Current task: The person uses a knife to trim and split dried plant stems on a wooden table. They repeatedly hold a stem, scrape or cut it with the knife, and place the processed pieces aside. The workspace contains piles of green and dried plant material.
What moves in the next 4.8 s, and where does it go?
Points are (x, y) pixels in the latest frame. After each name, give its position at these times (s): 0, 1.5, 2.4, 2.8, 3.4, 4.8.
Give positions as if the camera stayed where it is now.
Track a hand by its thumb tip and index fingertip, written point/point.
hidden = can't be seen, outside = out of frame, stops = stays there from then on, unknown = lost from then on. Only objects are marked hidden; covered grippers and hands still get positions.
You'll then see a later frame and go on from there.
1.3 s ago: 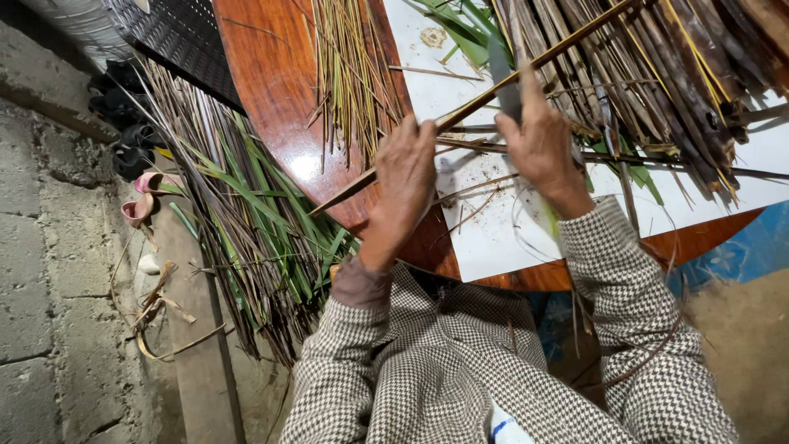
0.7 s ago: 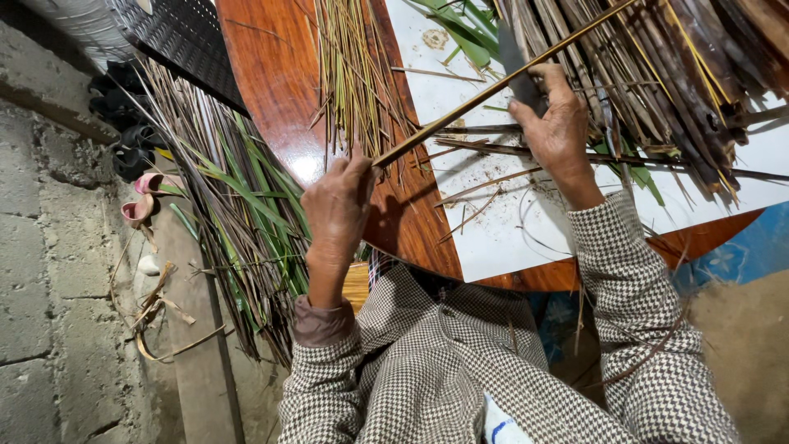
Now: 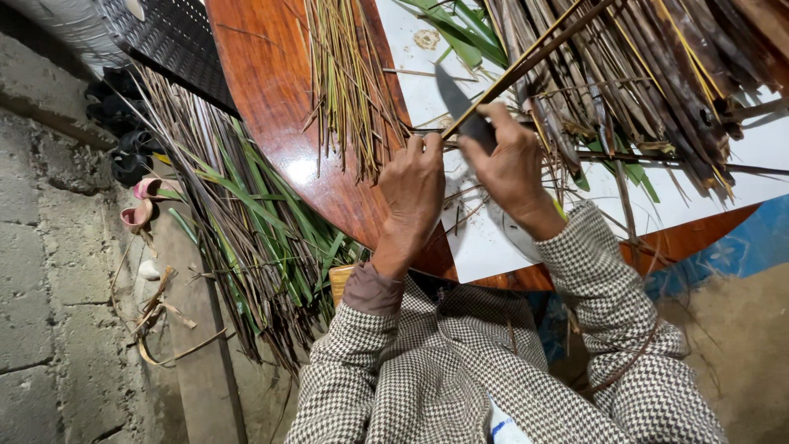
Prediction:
knife with lime-green handle: (497, 153) (500, 146) (501, 154) (504, 161) (507, 181) (515, 175)
long thin dried stem: (505, 76) (475, 95) (471, 94) (481, 86) (477, 87) (495, 93)
left hand: (432, 154)/(434, 154) (456, 109)/(468, 115) (479, 55)/(480, 69) (490, 43)/(490, 57) (485, 53)/(480, 67) (446, 55)/(460, 51)
right hand: (462, 141)/(473, 114) (461, 155)/(465, 114) (454, 191)/(482, 118) (453, 186)/(485, 135) (446, 190)/(492, 174) (466, 180)/(500, 185)

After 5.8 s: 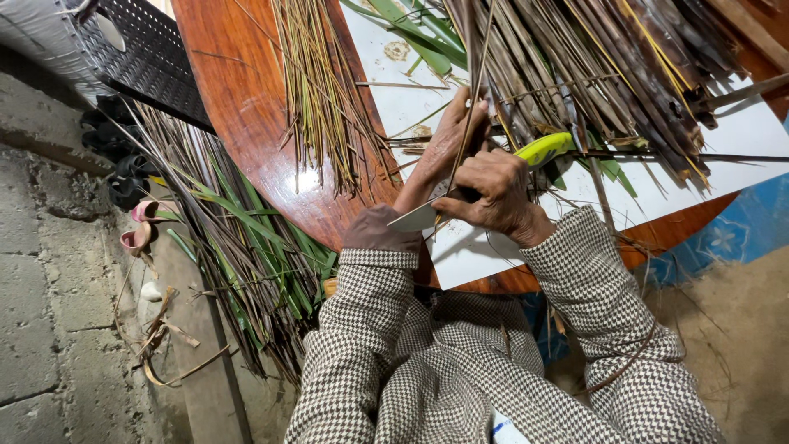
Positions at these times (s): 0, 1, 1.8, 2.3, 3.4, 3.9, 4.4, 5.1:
knife with lime-green handle: (481, 185) (481, 182) (525, 141) (588, 87) (500, 182) (458, 187) (458, 187) (457, 197)
long thin dried stem: (475, 99) (472, 100) (383, 78) (412, 70) (477, 80) (493, 97) (509, 78) (505, 71)
long brown dried leaf strip: (475, 55) (500, 63) stops
left hand: (491, 102)/(494, 96) (462, 109)/(467, 99) (388, 111)/(383, 104) (380, 140)/(388, 147) (410, 145)/(408, 141) (423, 145)/(425, 144) (432, 142)/(431, 139) (430, 143)/(431, 152)
right hand: (427, 201)/(468, 195) (428, 195)/(469, 192) (469, 133)/(499, 128) (597, 45)/(571, 76) (490, 144)/(467, 113) (445, 154)/(433, 141) (445, 152)/(434, 140) (439, 161)/(426, 142)

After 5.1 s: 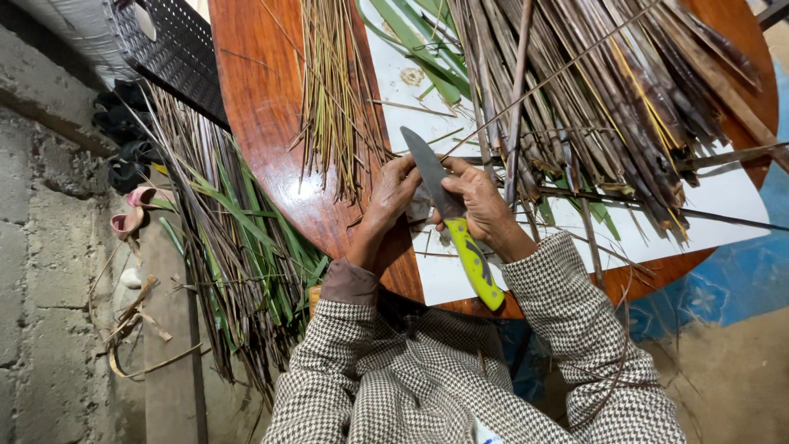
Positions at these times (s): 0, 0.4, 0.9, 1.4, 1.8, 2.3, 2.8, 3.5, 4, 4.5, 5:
knife with lime-green handle: (454, 217) (452, 218) (454, 219) (455, 218) (455, 218) (456, 218) (456, 217) (461, 214) (464, 214) (469, 204) (491, 187)
long thin dried stem: (512, 106) (511, 107) (494, 104) (502, 99) (501, 99) (495, 105) (495, 101) (489, 109) (489, 115) (484, 130) (479, 133)
left hand: (435, 162)/(434, 171) (437, 161)/(436, 174) (434, 156)/(436, 163) (437, 156)/(439, 160) (438, 153)/(439, 161) (439, 158)/(439, 161) (436, 165)/(437, 163) (436, 165)/(439, 166) (435, 170)/(439, 172) (414, 188)/(417, 195) (392, 196)/(398, 207)
right hand: (441, 180)/(430, 162) (440, 182)/(431, 164) (438, 182)/(427, 156) (438, 181)/(427, 155) (440, 180)/(429, 155) (438, 182)/(428, 159) (440, 183)/(430, 161) (442, 180)/(434, 160) (446, 181)/(439, 165) (453, 173)/(445, 166) (482, 152)/(477, 142)

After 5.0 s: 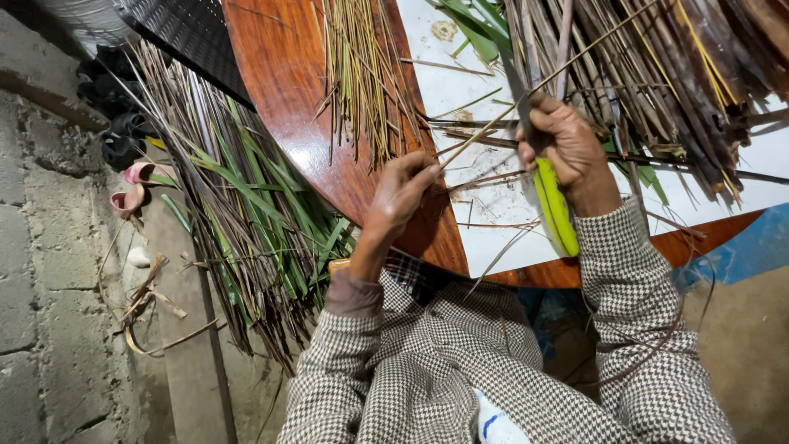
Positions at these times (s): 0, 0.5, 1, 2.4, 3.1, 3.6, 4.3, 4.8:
knife with lime-green handle: (539, 150) (509, 180) (509, 182) (537, 152) (533, 154) stops
long thin dried stem: (533, 91) (514, 79) (513, 81) (525, 93) (522, 92) (527, 89) (531, 84) (539, 81)
left hand: (437, 164)/(443, 175) (470, 131)/(473, 128) (474, 139)/(473, 139) (465, 175)/(467, 184) (459, 174)/(462, 183) (456, 176)/(467, 174) (453, 179)/(465, 178) (452, 176)/(466, 169)
right hand: (530, 113)/(525, 102) (491, 146)/(479, 123) (492, 152)/(480, 129) (529, 116)/(526, 101) (524, 120)/(521, 102) stops

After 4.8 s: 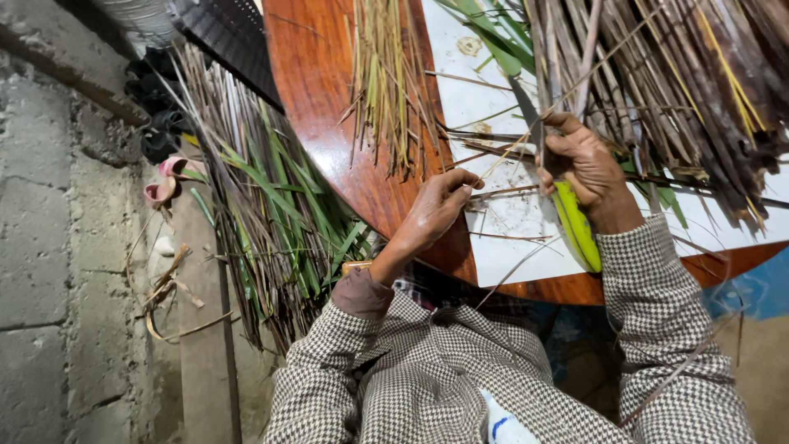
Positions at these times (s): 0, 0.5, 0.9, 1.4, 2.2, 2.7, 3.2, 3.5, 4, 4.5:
knife with lime-green handle: (555, 175) (554, 175) (550, 180) (548, 184) (544, 189) (536, 200) (547, 187) (550, 187) (544, 183) (504, 198)
long thin dried stem: (561, 99) (563, 102) (554, 96) (528, 94) (486, 90) (488, 99) (541, 129) (535, 133) (533, 130) (490, 139)
left hand: (469, 187)/(484, 181) (467, 186)/(480, 178) (466, 171)/(473, 162) (442, 162)/(448, 159) (424, 162)/(429, 157) (431, 168)/(436, 163) (451, 221)/(457, 217) (435, 224)/(442, 220) (456, 189)/(461, 187) (474, 159)/(482, 156)
right hand: (547, 139)/(545, 119) (547, 139)/(541, 120) (539, 146)/(534, 119) (536, 149)/(528, 128) (528, 158)/(523, 141) (519, 169)/(511, 150) (532, 158)/(524, 138) (535, 155)/(527, 134) (535, 148)/(529, 133) (484, 164)/(476, 150)

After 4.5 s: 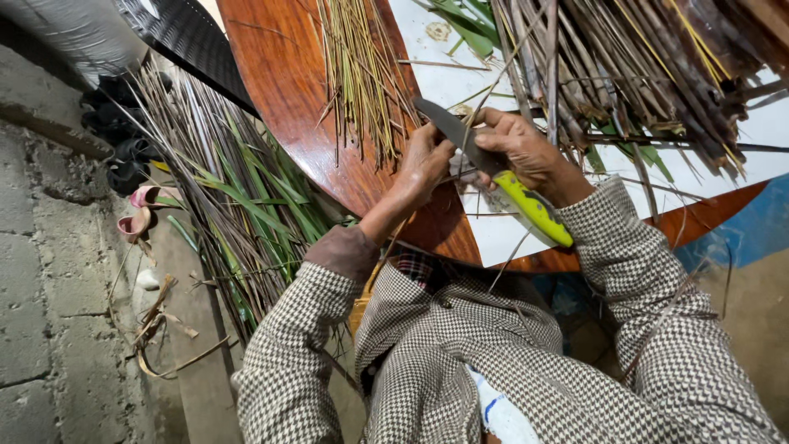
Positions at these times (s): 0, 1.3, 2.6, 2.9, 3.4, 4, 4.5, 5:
knife with lime-green handle: (497, 171) (530, 139) (524, 152) (519, 157) (514, 165) stops
long thin dried stem: (475, 115) (502, 109) (481, 115) (438, 115) (431, 93) (454, 109) (482, 123) (483, 126)
left hand: (461, 137)/(468, 133) (457, 178)/(454, 184) (460, 136)/(463, 142) (440, 128)/(444, 134) (426, 102)/(427, 110) (443, 119)/(445, 123) (462, 142)/(465, 151) (458, 153)/(459, 161)
right hand: (473, 139)/(463, 127) (517, 103)/(512, 95) (509, 117)/(493, 95) (502, 126)/(488, 105) (493, 133)/(481, 122) (494, 140)/(473, 114) (497, 137)/(480, 122) (498, 132)/(485, 122)

